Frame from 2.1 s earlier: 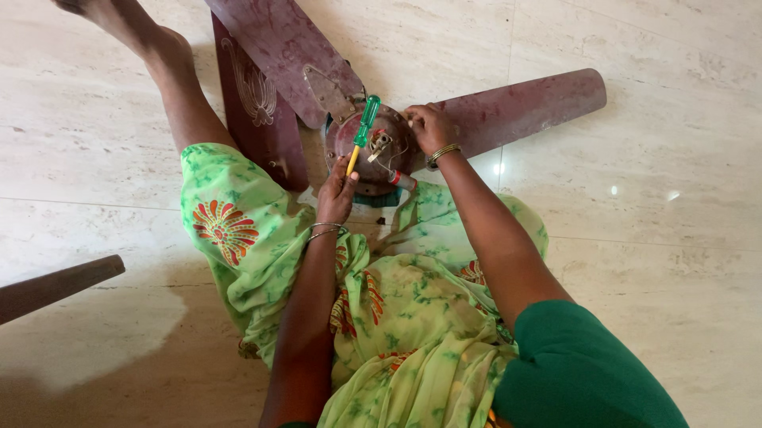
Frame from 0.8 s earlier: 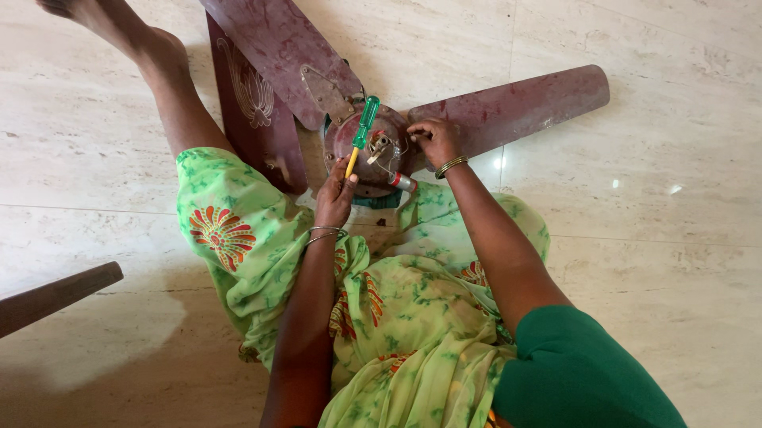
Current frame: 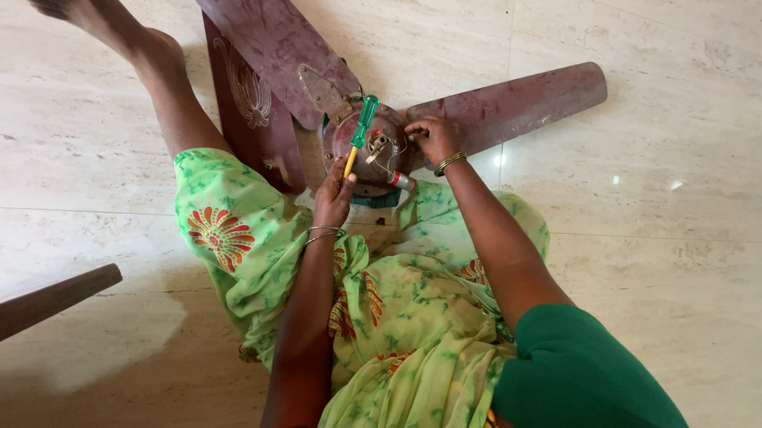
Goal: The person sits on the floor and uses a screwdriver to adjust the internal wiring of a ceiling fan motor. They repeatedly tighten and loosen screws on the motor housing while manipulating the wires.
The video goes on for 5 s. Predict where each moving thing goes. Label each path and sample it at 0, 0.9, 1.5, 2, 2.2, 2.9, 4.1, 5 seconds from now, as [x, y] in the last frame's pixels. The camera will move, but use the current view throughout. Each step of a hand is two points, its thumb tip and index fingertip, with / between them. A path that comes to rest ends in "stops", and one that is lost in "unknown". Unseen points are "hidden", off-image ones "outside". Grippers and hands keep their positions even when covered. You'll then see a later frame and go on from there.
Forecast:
green-handled screwdriver: [362, 131] [360, 132] [360, 132] [361, 133] [362, 133] [362, 131] [381, 151] [482, 118]
left hand: [353, 175]/[345, 154] [352, 176]/[344, 155] [352, 176]/[345, 155] [352, 176]/[345, 155] [353, 176]/[345, 155] [353, 176]/[345, 155] [364, 199]/[360, 176] [369, 207]/[362, 195]
right hand: [411, 137]/[408, 130] [410, 138]/[406, 131] [406, 135]/[407, 130] [412, 137]/[407, 127] [412, 137]/[407, 127] [411, 135]/[405, 129] [424, 134]/[424, 124] [473, 122]/[479, 108]

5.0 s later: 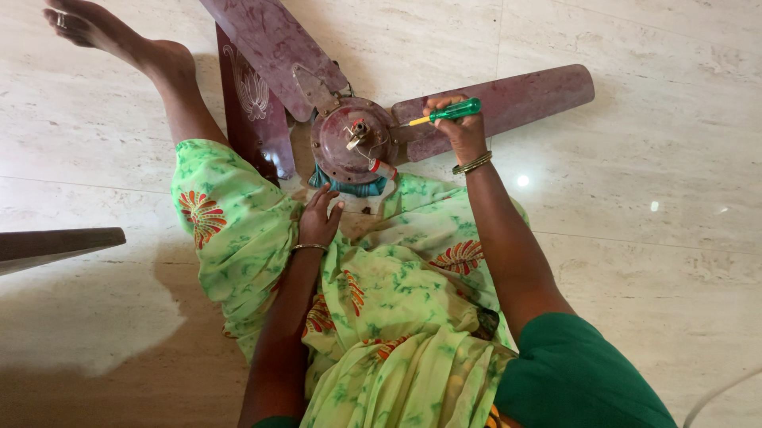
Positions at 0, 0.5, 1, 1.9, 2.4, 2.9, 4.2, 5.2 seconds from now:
green-handled screwdriver: [443, 114] [437, 106] [425, 103] [419, 100] [424, 103] [436, 102] [431, 105] [433, 108]
left hand: [341, 204]/[336, 193] [341, 205]/[335, 195] [340, 206]/[333, 197] [337, 204]/[331, 196] [405, 137]/[405, 124] [444, 106]/[443, 79] [455, 111]/[443, 86] [375, 127]/[373, 124]
right hand: [434, 119]/[439, 105] [424, 109]/[434, 97] [412, 107]/[423, 94] [405, 106]/[417, 98] [408, 108]/[418, 102] [421, 110]/[422, 102] [417, 110]/[418, 104] [423, 113]/[425, 103]

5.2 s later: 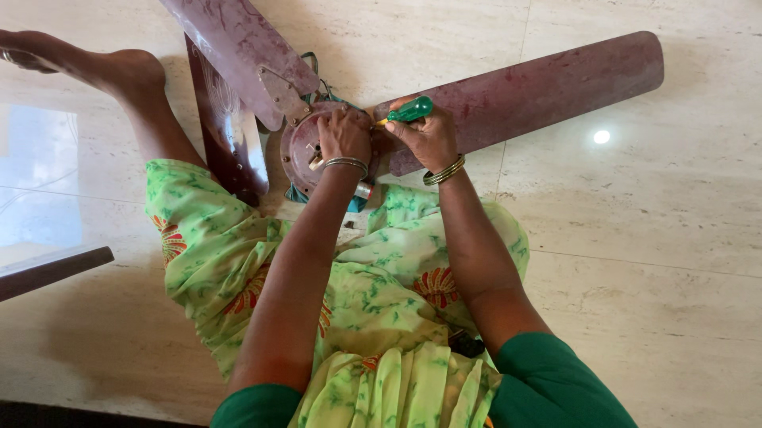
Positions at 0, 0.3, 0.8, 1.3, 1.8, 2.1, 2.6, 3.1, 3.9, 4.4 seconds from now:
green-handled screwdriver: [402, 114] [422, 111] [427, 108] [422, 110] [461, 98] [483, 95] [487, 95] stops
left hand: [363, 132]/[366, 127] [366, 131]/[368, 126] [377, 136]/[376, 115] [376, 131]/[372, 125] [355, 135]/[355, 132] stops
right hand: [388, 123]/[393, 110] [407, 118]/[414, 106] [411, 115]/[417, 100] [405, 120]/[411, 105] [441, 104]/[451, 90] [459, 100]/[471, 86] [465, 99]/[478, 83] stops

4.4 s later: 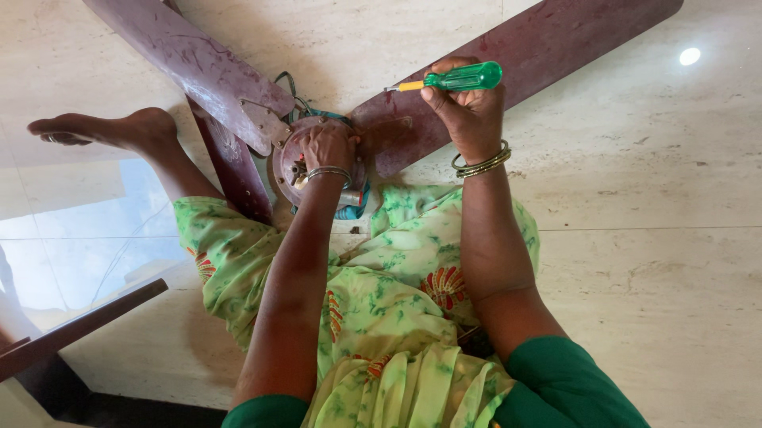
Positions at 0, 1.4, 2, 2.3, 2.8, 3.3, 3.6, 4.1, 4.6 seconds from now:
green-handled screwdriver: [450, 80] [360, 124] [364, 114] [349, 115] [356, 111] [360, 115] [358, 117] [363, 111] [362, 111]
left hand: [357, 140]/[350, 137] [358, 129]/[356, 129] [320, 174]/[321, 170] [323, 216]/[325, 208] [335, 196]/[340, 192] [350, 194]/[351, 192] [356, 191]/[356, 191] stops
right hand: [426, 90]/[436, 70] [357, 134]/[358, 122] [353, 133]/[354, 121] [348, 133]/[350, 123] [358, 128]/[354, 118] [366, 126]/[364, 118] [367, 125]/[363, 121] [367, 128]/[372, 115] [367, 129]/[367, 116]

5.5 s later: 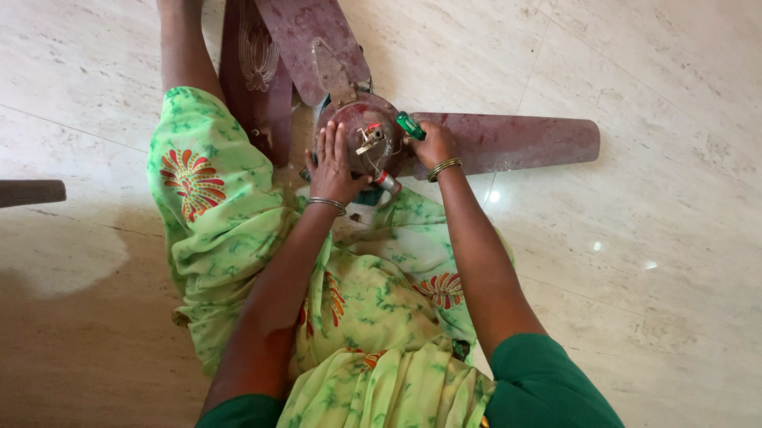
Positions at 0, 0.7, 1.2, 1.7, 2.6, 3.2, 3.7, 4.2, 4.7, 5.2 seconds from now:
green-handled screwdriver: [412, 127] [423, 123] [415, 125] [408, 130] [421, 122] [418, 122] [465, 144] [447, 113] [445, 122] [436, 119]
dusty maroon fan blade: [506, 143] [506, 143] [506, 143] [506, 143] [506, 143] [506, 143] [506, 143] [513, 158] [519, 181] [518, 182]
left hand: [369, 182]/[343, 123] [369, 189]/[346, 125] [369, 189]/[345, 125] [370, 188]/[346, 124] [371, 188]/[348, 123] [371, 188]/[349, 123] [367, 185]/[347, 121] [368, 196]/[338, 142] [378, 196]/[340, 144] [377, 196]/[340, 143]
right hand: [404, 141]/[414, 136] [415, 136]/[416, 130] [410, 139]/[415, 131] [412, 138]/[413, 126] [417, 137]/[417, 131] [412, 137]/[414, 133] [453, 157]/[453, 152] [442, 122]/[449, 110] [451, 131]/[448, 117] [443, 130]/[439, 115]

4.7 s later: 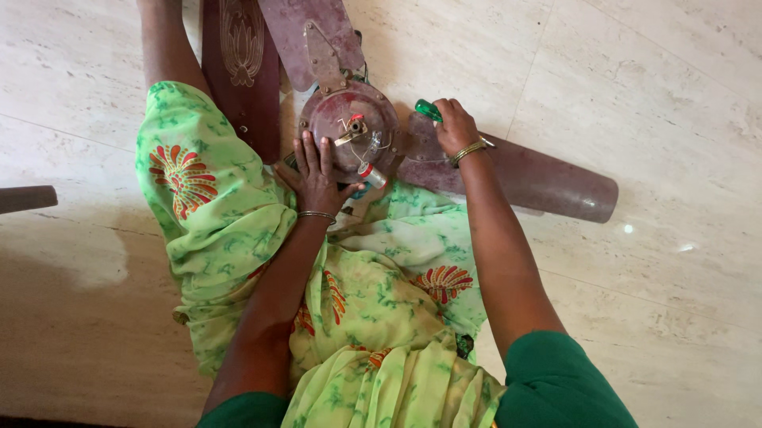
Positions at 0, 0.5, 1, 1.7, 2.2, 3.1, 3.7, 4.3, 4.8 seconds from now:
green-handled screwdriver: [431, 112] [421, 109] [415, 107] [407, 98] [413, 98] [406, 122] [399, 122] [394, 118] [405, 113]
dusty maroon fan blade: [510, 170] [508, 171] [511, 173] [517, 144] [514, 154] [506, 155] stops
right hand: [438, 121]/[434, 106] [429, 120]/[425, 105] [428, 119]/[419, 102] [424, 103]/[409, 92] [427, 109]/[416, 96] [405, 137]/[408, 129] [405, 137]/[405, 127] [398, 133]/[403, 122] [397, 130]/[402, 128]

